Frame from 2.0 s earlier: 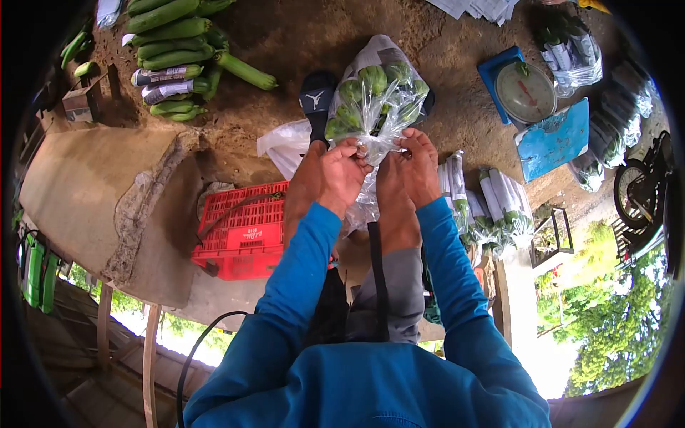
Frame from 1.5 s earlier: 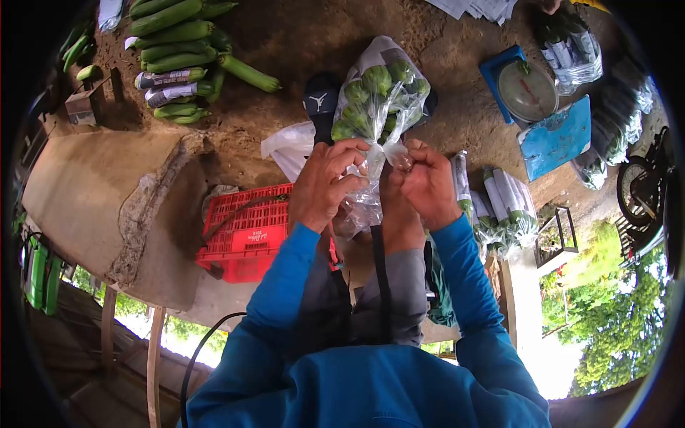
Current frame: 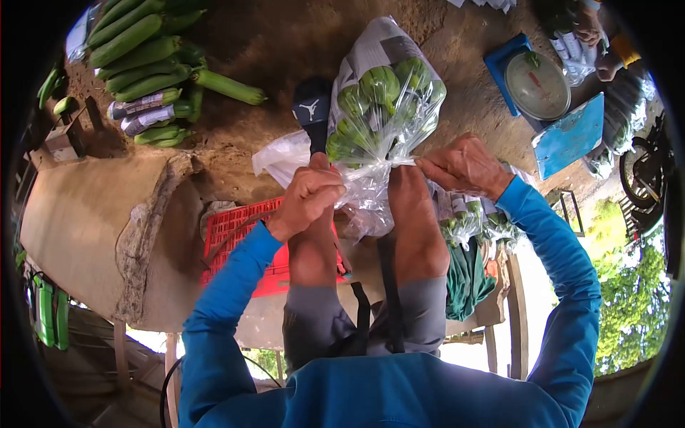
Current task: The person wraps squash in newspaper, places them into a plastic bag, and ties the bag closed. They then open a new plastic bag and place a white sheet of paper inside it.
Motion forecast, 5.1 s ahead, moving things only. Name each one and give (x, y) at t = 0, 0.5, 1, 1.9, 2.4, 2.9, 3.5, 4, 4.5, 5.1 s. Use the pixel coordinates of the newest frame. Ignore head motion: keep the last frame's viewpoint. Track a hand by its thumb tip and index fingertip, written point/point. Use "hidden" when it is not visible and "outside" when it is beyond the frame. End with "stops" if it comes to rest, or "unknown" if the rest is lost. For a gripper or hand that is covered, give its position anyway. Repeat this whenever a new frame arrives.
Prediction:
clear bag of newspaper-wrapped squash: (385, 98) (389, 92) (423, 98) (427, 104) (416, 102) (414, 95) (413, 94) (423, 103) (412, 102) (422, 104)
left hand: (338, 193)/(329, 195) (320, 157)/(313, 165) (417, 184)/(392, 196) (401, 134)/(403, 154) (391, 152)/(406, 154) (381, 155)/(386, 142) (391, 154)/(389, 154) (385, 148)/(391, 165) (360, 158)/(347, 159) (325, 197)/(325, 187)
right hand: (430, 164)/(431, 159) (433, 131)/(444, 135) (414, 174)/(401, 162) (408, 161)/(389, 169) (402, 144)/(389, 163) (392, 174)/(380, 164) (391, 165)/(383, 173) (402, 171)/(396, 182) (412, 170)/(407, 158) (405, 160)/(418, 143)

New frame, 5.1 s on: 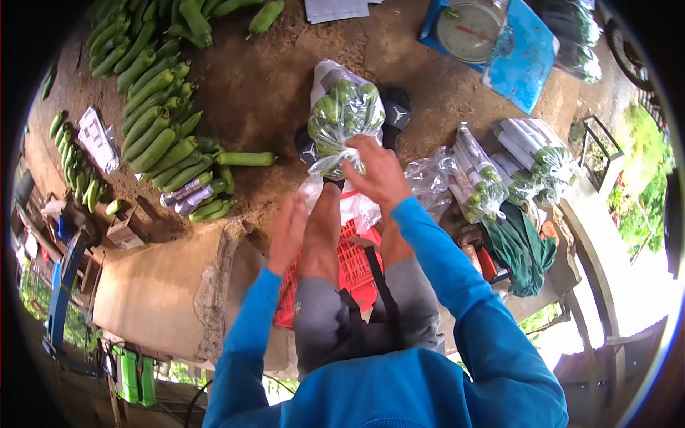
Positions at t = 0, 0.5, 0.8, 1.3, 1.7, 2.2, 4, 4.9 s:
clear bag of newspaper-wrapped squash: (344, 116) (351, 119) (389, 130) (505, 159) (540, 171) (606, 201) hidden hidden
left hand: (306, 204)/(309, 199) (332, 255)/(328, 253) (345, 247)/(341, 245) (388, 238)/(379, 237) (397, 236)/(387, 237) (398, 236)/(388, 232) unknown
right hand: (353, 158)/(359, 142) (350, 156)/(359, 154) (399, 168)/(404, 173) (504, 190)/(499, 198) (552, 197)/(541, 199) (625, 227)/(617, 218) (542, 214)/(532, 206) (629, 174)/(623, 172)

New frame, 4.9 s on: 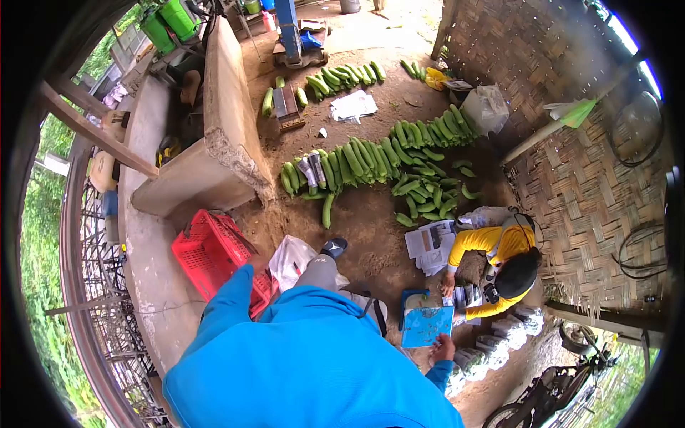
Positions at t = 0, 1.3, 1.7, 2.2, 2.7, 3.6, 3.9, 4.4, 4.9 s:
folded stack of white plastic bags: hidden hidden hidden hidden hidden (299, 282) (328, 287) (338, 293) (331, 272)
left hand: (269, 262)/(268, 266) (287, 335)/(289, 340) (296, 342)/(302, 348) (296, 277)/(295, 279) (294, 272)/(286, 271) (303, 298)/(300, 300) (333, 316)/(329, 315) (334, 328)/(328, 328) (328, 280)/(325, 278)
right hand: (444, 332)/(441, 334) (469, 276)/(467, 278) (408, 287)/(408, 289) (359, 308)/(364, 306) (363, 315)/(363, 313) (338, 289)/(336, 299) (338, 271)/(327, 277) (345, 290)/(346, 297) (323, 287)/(321, 288)

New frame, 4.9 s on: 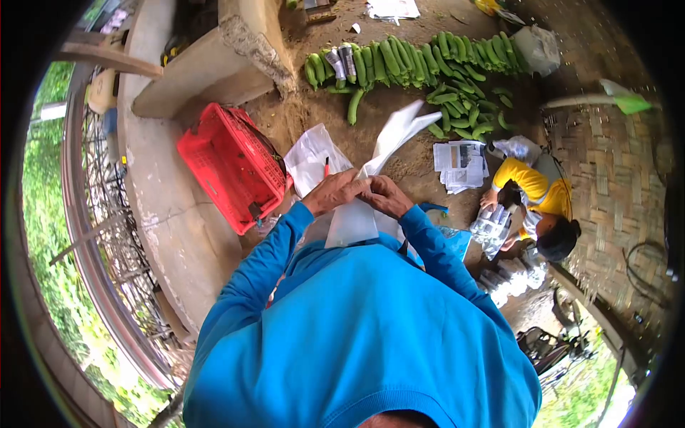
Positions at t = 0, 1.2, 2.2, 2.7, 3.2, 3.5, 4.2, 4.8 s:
folded stack of white plastic bags: (369, 171) (349, 179) (331, 153) (381, 71) (387, 84) (372, 75) (374, 163) (407, 169)
large clear plastic bag: hidden hidden hidden hidden (374, 14) outside outside outside
left hand: (367, 181)/(360, 178) (335, 178)/(337, 177) (301, 70)/(310, 70) (410, 43)/(404, 47) outside outside outside unknown
right hand: (358, 188)/(354, 189) (346, 175)/(341, 183) (404, 134)/(403, 144) (411, 18)/(394, 29) (395, 18)/(395, 15) (376, 69)/(389, 68) (370, 124)/(373, 130) (417, 184)/(420, 175)

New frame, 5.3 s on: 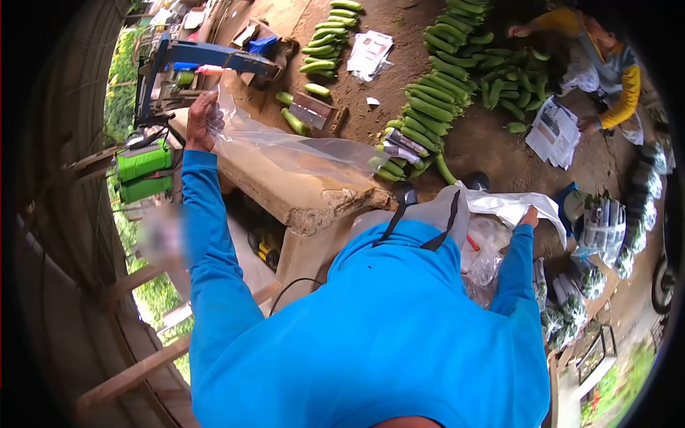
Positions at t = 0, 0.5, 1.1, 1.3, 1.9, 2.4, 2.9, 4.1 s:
folded stack of white plastic bags: (514, 207) (495, 178) (495, 174) (502, 173) stops
large clear plastic bag: (289, 144) (295, 139) (341, 131) (342, 129) (238, 160) (287, 170) (391, 153) (326, 156)
left hand: (213, 91)/(211, 95) (217, 113)/(221, 114) (258, 102)/(264, 104) (241, 95)/(248, 96) (130, 199)/(133, 191) (191, 190)/(194, 192) (264, 156)/(266, 157) (205, 159)/(212, 153)
right hand: (532, 201)/(529, 201) (518, 169)/(515, 173) (497, 186)/(502, 192) (473, 148)/(472, 152) (399, 132)/(396, 135) (436, 117)/(432, 120) (492, 199)/(492, 205) (482, 125)/(476, 122)

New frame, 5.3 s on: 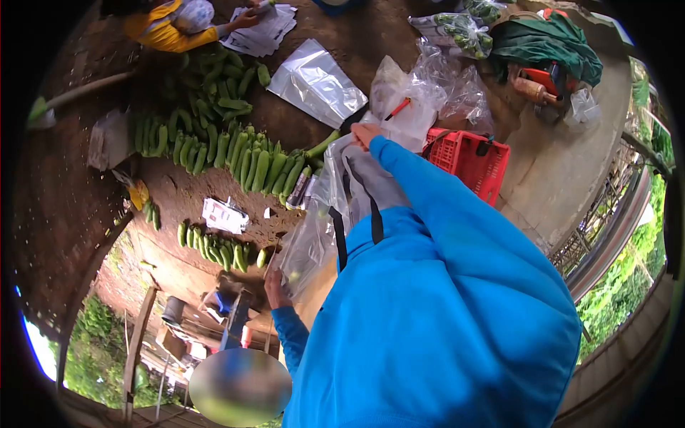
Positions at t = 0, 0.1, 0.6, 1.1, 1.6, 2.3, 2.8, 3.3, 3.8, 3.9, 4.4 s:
folded stack of white plastic bags: (317, 83) (317, 83) (317, 83) (317, 83) (317, 83) (317, 83) (317, 83) (316, 87) (322, 89) (321, 91) (313, 124)
large clear plastic bag: (319, 219) (312, 208) (274, 153) (301, 104) (311, 107) (311, 102) (314, 100) (314, 104) (292, 94) (290, 96) (285, 122)
left hand: (283, 278)/(278, 268) (275, 272)/(270, 263) (279, 227)/(284, 220) (323, 153)/(326, 155) (338, 130)/(342, 132) (343, 117)/(347, 116) (330, 120)/(335, 119) (356, 114)/(359, 119) (314, 106)/(317, 113) (323, 111)/(325, 115) (305, 149)/(305, 151)
right hand: (348, 123)/(352, 134) (325, 112)/(330, 122) (240, 90)/(246, 95) (305, 61)/(309, 65) (358, 102)/(360, 112) (350, 108)/(348, 110) (349, 110)/(345, 110) (347, 114)/(345, 114) (334, 115)/(333, 117) (329, 117)/(328, 121) (331, 151)/(338, 155)

